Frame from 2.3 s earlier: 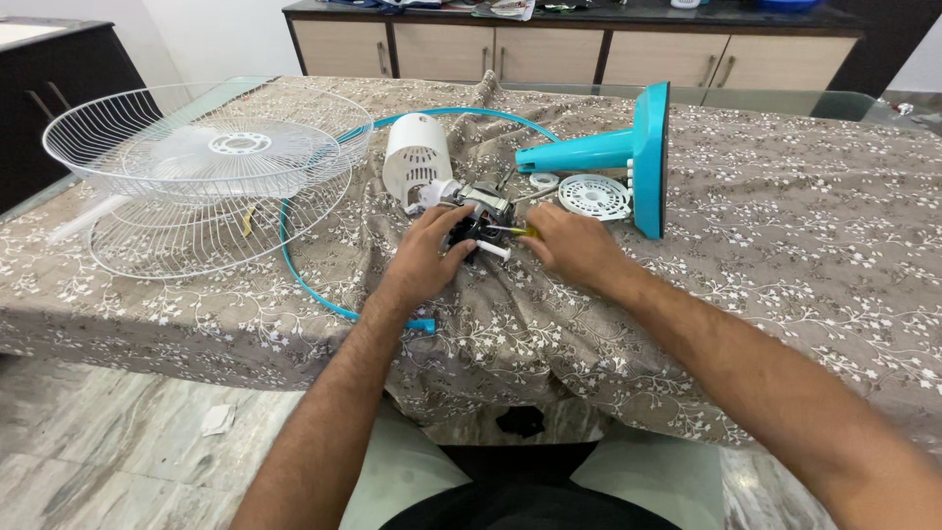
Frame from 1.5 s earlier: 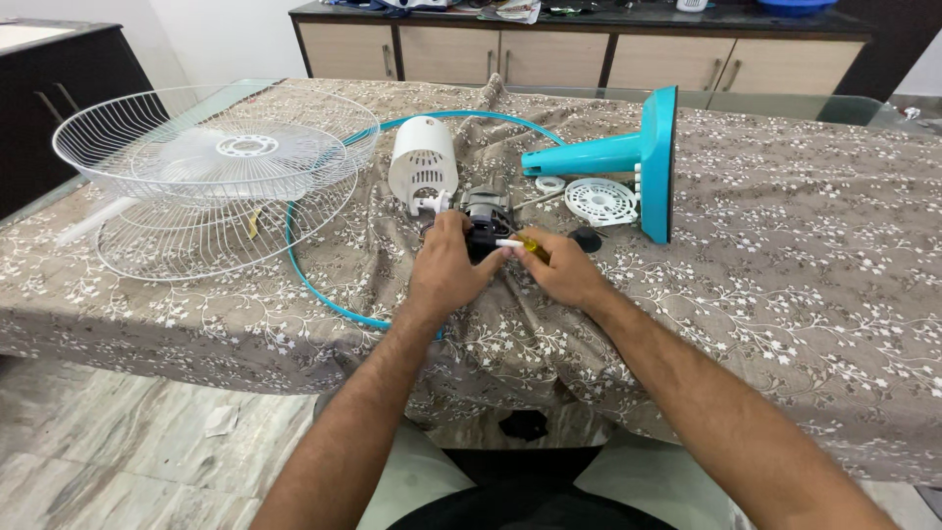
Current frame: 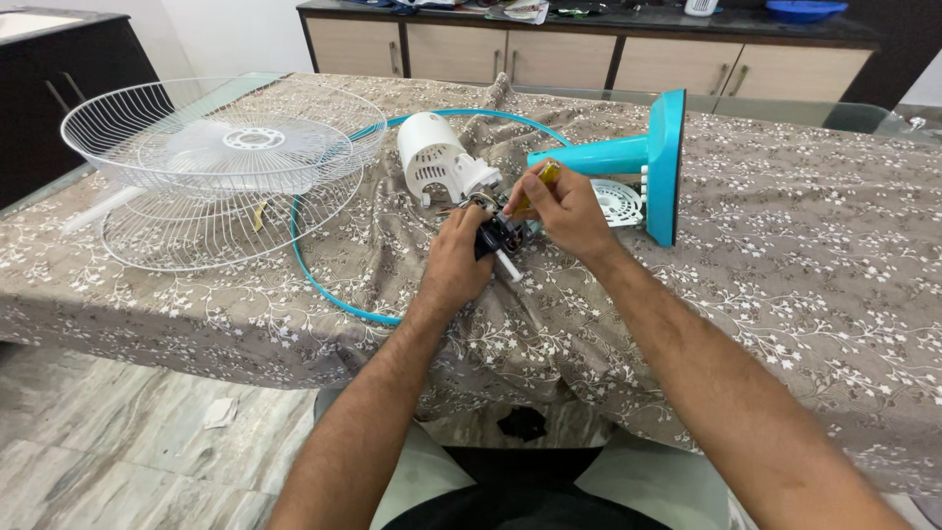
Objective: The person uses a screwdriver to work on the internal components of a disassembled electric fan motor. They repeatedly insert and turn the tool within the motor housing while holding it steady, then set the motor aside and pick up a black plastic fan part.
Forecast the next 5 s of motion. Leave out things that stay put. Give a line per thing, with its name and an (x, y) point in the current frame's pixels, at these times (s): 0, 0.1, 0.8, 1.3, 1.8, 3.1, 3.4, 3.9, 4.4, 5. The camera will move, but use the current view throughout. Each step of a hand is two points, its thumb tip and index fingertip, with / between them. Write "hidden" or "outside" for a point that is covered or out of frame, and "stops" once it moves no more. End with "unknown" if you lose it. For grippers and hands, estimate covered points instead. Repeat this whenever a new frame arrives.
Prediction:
yellow-handled screwdriver: (533, 188) (532, 188) (506, 168) (498, 158) (552, 174) (508, 217) (517, 220) (566, 225) (550, 255) (543, 256)
left hand: (486, 256)/(486, 217) (486, 258)/(487, 217) (495, 255)/(485, 217) (497, 258)/(492, 210) (492, 256)/(481, 213) (490, 253)/(477, 217) (497, 252)/(476, 214) (514, 269)/(479, 224) (506, 249)/(474, 230) (507, 246)/(473, 226)
right hand: (527, 178)/(519, 187) (525, 177)/(518, 186) (490, 162)/(489, 181) (481, 157)/(486, 177) (535, 181)/(534, 199) (500, 229)/(514, 227) (503, 228)/(512, 230) (575, 215)/(568, 221) (552, 263)/(545, 244) (546, 272)/(539, 249)

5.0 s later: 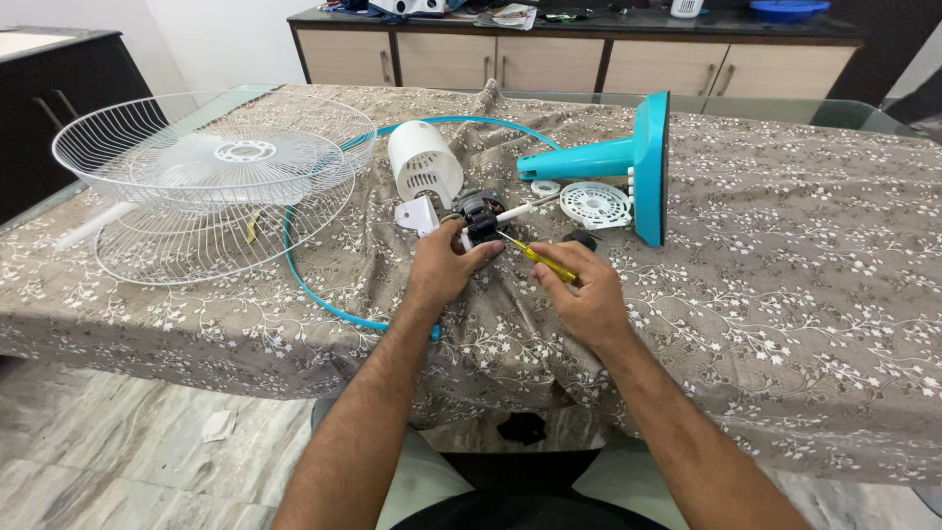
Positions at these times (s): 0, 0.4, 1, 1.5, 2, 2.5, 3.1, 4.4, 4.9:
yellow-handled screwdriver: (536, 256) (531, 256) (534, 254) (528, 252) (528, 254) (517, 250) (529, 244) (533, 246) (520, 254)
fan motor assembly: (477, 216) (479, 217) (480, 218) (485, 223) (484, 224) (492, 233) stops
left hand: (501, 248)/(467, 229) (499, 248)/(465, 225) (502, 256)/(465, 220) (507, 262)/(464, 227) (507, 266)/(465, 233) (506, 270)/(478, 236) (506, 265)/(477, 239) (504, 263)/(477, 237) (512, 267)/(479, 237)
right hand: (539, 272)/(532, 249) (549, 269)/(535, 251) (550, 269)/(536, 251) (536, 272)/(535, 246) (540, 269)/(537, 250) (523, 256)/(527, 254) (534, 248)/(531, 264) (530, 266)/(544, 276) (524, 282)/(532, 268)

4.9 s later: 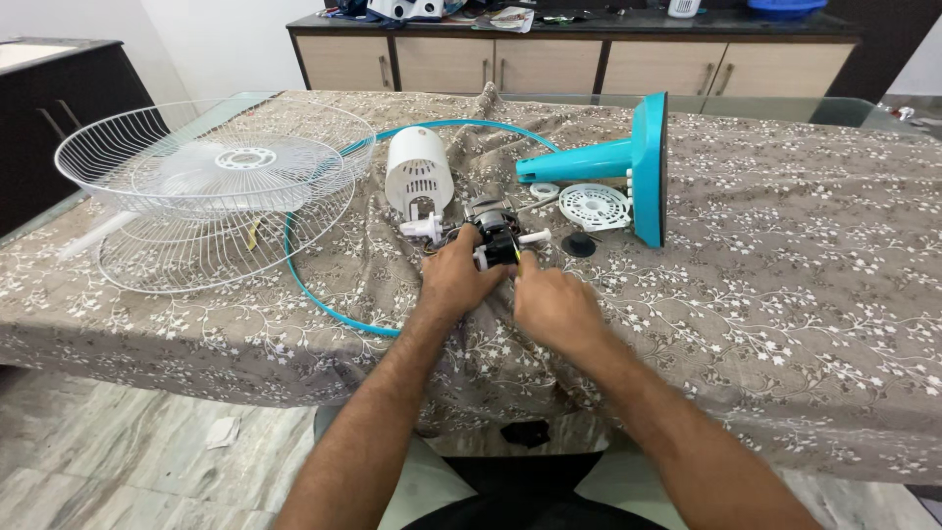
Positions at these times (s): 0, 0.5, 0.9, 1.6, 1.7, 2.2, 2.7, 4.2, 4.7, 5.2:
yellow-handled screwdriver: (520, 258) (518, 254) (519, 253) (516, 255) (516, 256) (531, 255) (564, 220) (532, 244) (537, 243) (545, 236)
left hand: (512, 271)/(479, 242) (510, 271)/(477, 242) (508, 270)/(477, 242) (504, 272)/(475, 242) (504, 273)/(476, 243) (507, 270)/(478, 247) (494, 272)/(462, 229) (495, 274)/(496, 223) (489, 278)/(485, 235) (493, 276)/(489, 230)
right hand: (524, 286)/(532, 271) (527, 284)/(535, 271) (522, 278)/(533, 282) (516, 286)/(532, 273) (517, 278)/(531, 269) (524, 258)/(517, 268) (546, 237)/(546, 236) (515, 254)/(522, 267) (520, 245)/(530, 257) (524, 236)/(534, 257)

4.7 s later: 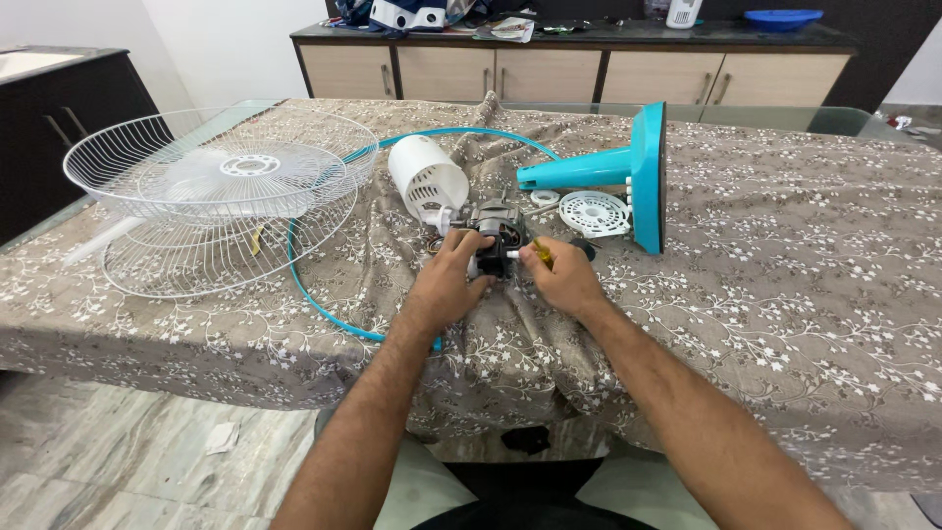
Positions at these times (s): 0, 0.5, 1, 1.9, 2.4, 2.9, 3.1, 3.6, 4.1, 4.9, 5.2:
yellow-handled screwdriver: (539, 249) (546, 242) (555, 240) (529, 236) (576, 214) (561, 234) (549, 243) (556, 233) (551, 232) (567, 230) (566, 232)
fan motor assembly: (497, 240) (499, 236) (505, 234) (499, 231) (520, 232) (515, 225) stops
left hand: (490, 283)/(488, 240) (495, 281)/(491, 235) (500, 276)/(484, 231) (489, 269)/(490, 204) (527, 279)/(516, 212) (520, 274)/(503, 232) (515, 276)/(497, 233) (526, 267)/(505, 235) (525, 265)/(506, 233) (488, 263)/(481, 258) (521, 279)/(519, 277)
right hand: (522, 250)/(531, 263) (525, 242)/(536, 263) (541, 237)/(547, 261) (521, 237)/(530, 242) (558, 211)/(550, 221) (534, 236)/(554, 212) (528, 245)/(547, 208) (537, 237)/(547, 215) (529, 239)/(544, 218) (544, 232)/(554, 217) (543, 232)/(555, 216)

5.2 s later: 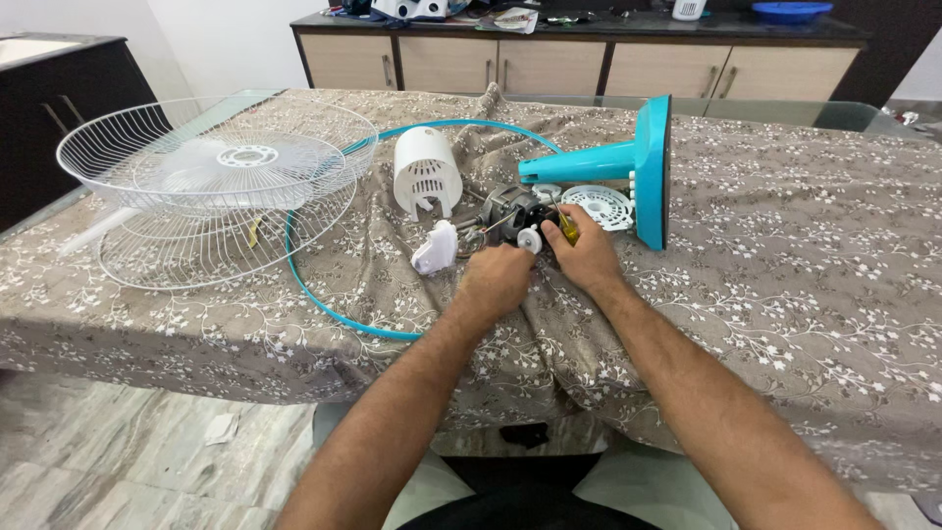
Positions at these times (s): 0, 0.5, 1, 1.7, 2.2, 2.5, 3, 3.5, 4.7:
fan motor assembly: (517, 213) (517, 218) (519, 219) (518, 216) (516, 215) (519, 214) (518, 224) (522, 217) (484, 185)
left hand: (522, 273)/(520, 270) (517, 252)/(516, 247) (529, 269)/(520, 269) (521, 249)/(515, 248) (523, 249)/(518, 250) (515, 251)/(511, 245) (474, 266)/(460, 237) (434, 215)/(430, 214) (474, 233)/(458, 180)
right hand: (544, 226)/(556, 209) (548, 223)/(556, 206) (548, 222)/(555, 205) (547, 220)/(554, 206) (548, 220)/(555, 207) (547, 222)/(556, 204) (539, 244)/(542, 213) (562, 224)/(564, 227) (546, 230)/(543, 225)

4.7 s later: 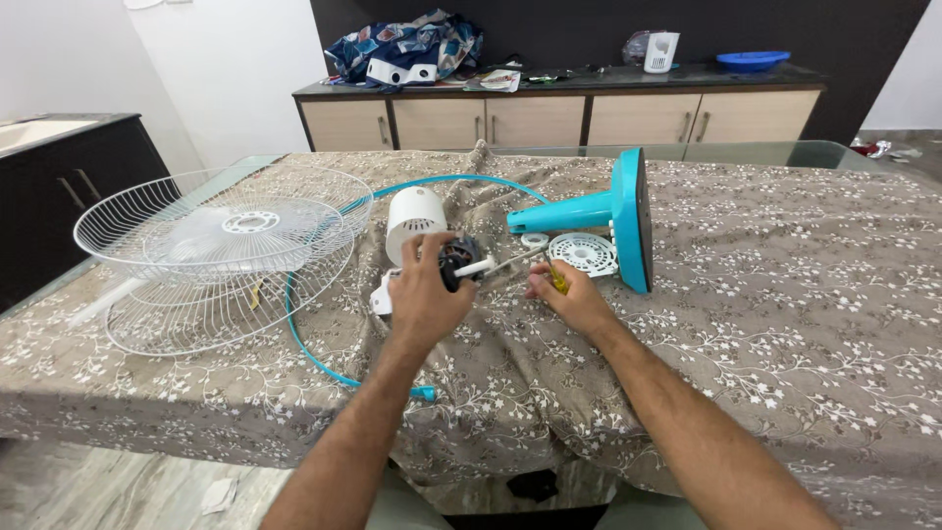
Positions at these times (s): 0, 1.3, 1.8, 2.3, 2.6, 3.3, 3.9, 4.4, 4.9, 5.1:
yellow-handled screwdriver: (556, 275) (641, 248) (650, 249) (506, 287) (523, 279) (538, 267) (561, 261) (556, 261) (547, 280) (547, 285)
fan motor assembly: (458, 261) (424, 259) (390, 268) stops
teal fan base with black bottom: (614, 216) (622, 213) (625, 202) (540, 242) (491, 237) (488, 245) (482, 243) (476, 246) (469, 247) (465, 250)
left hand: (464, 287)/(446, 238) (411, 277)/(427, 242) (589, 268)/(571, 239) (489, 229)/(497, 226) (461, 252)/(446, 241) (459, 267)/(427, 250) (454, 268)/(410, 244) (435, 267)/(376, 242) (519, 247)/(513, 175) (513, 239)/(498, 178)
right hand: (534, 280)/(532, 275) (608, 247)/(672, 220) (620, 240)/(651, 231) (501, 297)/(500, 264) (518, 285)/(518, 279) (540, 278)/(538, 265) (565, 269)/(559, 269) (559, 273)/(559, 265) (557, 288)/(563, 282) (556, 292)/(555, 286)

